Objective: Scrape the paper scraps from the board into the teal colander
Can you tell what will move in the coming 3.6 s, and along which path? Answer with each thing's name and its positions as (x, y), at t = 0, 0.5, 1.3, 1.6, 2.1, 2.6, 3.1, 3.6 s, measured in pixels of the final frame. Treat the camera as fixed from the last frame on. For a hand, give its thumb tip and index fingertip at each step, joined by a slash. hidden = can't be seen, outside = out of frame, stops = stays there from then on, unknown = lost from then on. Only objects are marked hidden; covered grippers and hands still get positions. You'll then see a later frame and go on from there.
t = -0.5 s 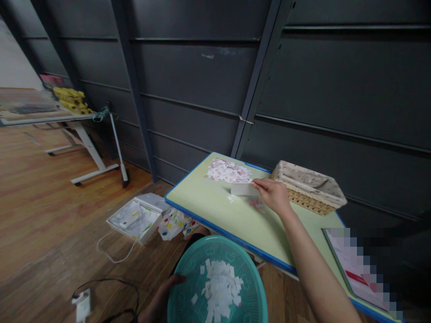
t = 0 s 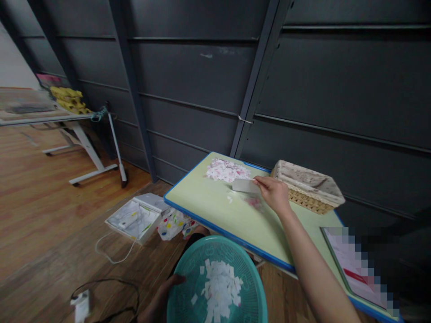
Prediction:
white plastic scraper: (246, 186) (244, 190) (241, 196) (250, 196) (228, 210) (228, 211) (246, 185) (248, 196)
small clump of paper scraps: (230, 198) (230, 198) (224, 206) (224, 205) (209, 221) hidden hidden hidden
right hand: (255, 181)/(251, 181) (254, 183)/(250, 184) (248, 186)/(246, 187) (256, 187)/(257, 192) (235, 201)/(238, 202) (232, 200)/(236, 201) (254, 179)/(253, 177) (257, 191)/(256, 187)

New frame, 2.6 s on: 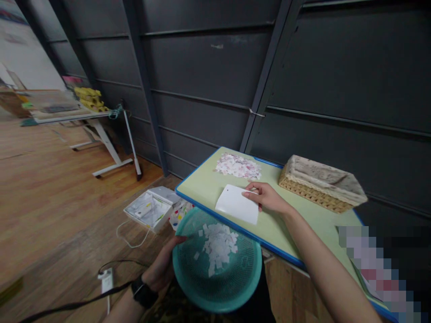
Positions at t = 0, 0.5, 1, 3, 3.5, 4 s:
teal colander: (217, 259) (215, 260) (218, 264) (223, 267) hidden hidden
white plastic scraper: (237, 205) (256, 179) (258, 191) (251, 175) (251, 179) (251, 179)
left hand: (190, 239)/(196, 238) (190, 243)/(194, 243) (193, 250)/(199, 251) (199, 251)/(206, 250) unknown
right hand: (242, 194)/(245, 195) (265, 174)/(263, 172) (268, 186)/(266, 182) (260, 172)/(255, 169) stops

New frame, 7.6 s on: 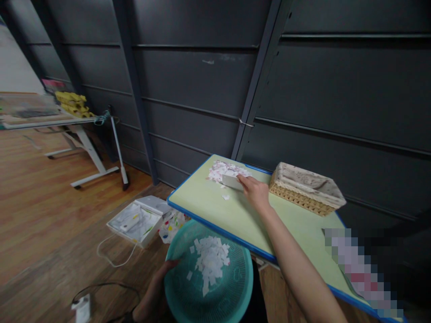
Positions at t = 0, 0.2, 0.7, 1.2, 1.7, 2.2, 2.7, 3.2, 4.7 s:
white plastic scraper: (233, 182) (230, 185) (232, 184) (235, 190) (232, 190) (232, 192) (219, 212) (249, 174) (259, 183)
small clump of paper scraps: (226, 196) (226, 196) (226, 196) (224, 198) (223, 196) (221, 203) (208, 224) hidden hidden
left hand: (181, 261)/(186, 255) (181, 262)/(185, 259) (183, 262)/(189, 257) (183, 260)/(189, 256) (182, 257)/(189, 253) (179, 251)/(184, 247) (178, 251)/(184, 252) (177, 255)/(183, 253) (179, 258)/(185, 258)
right hand: (240, 182)/(236, 178) (238, 183)/(233, 181) (241, 182)/(236, 179) (242, 182)/(237, 182) (239, 185)/(235, 185) (238, 185)/(236, 185) (225, 205)/(223, 205) (260, 171)/(257, 171) (267, 178)/(263, 178)

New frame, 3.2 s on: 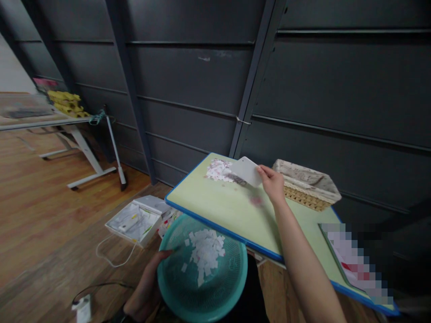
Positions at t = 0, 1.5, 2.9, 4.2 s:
white plastic scraper: (246, 171) (257, 181) (262, 180) (262, 183)
right hand: (257, 168)/(254, 168) (264, 175)/(261, 176) (270, 175)/(267, 175) (270, 176)/(267, 176)

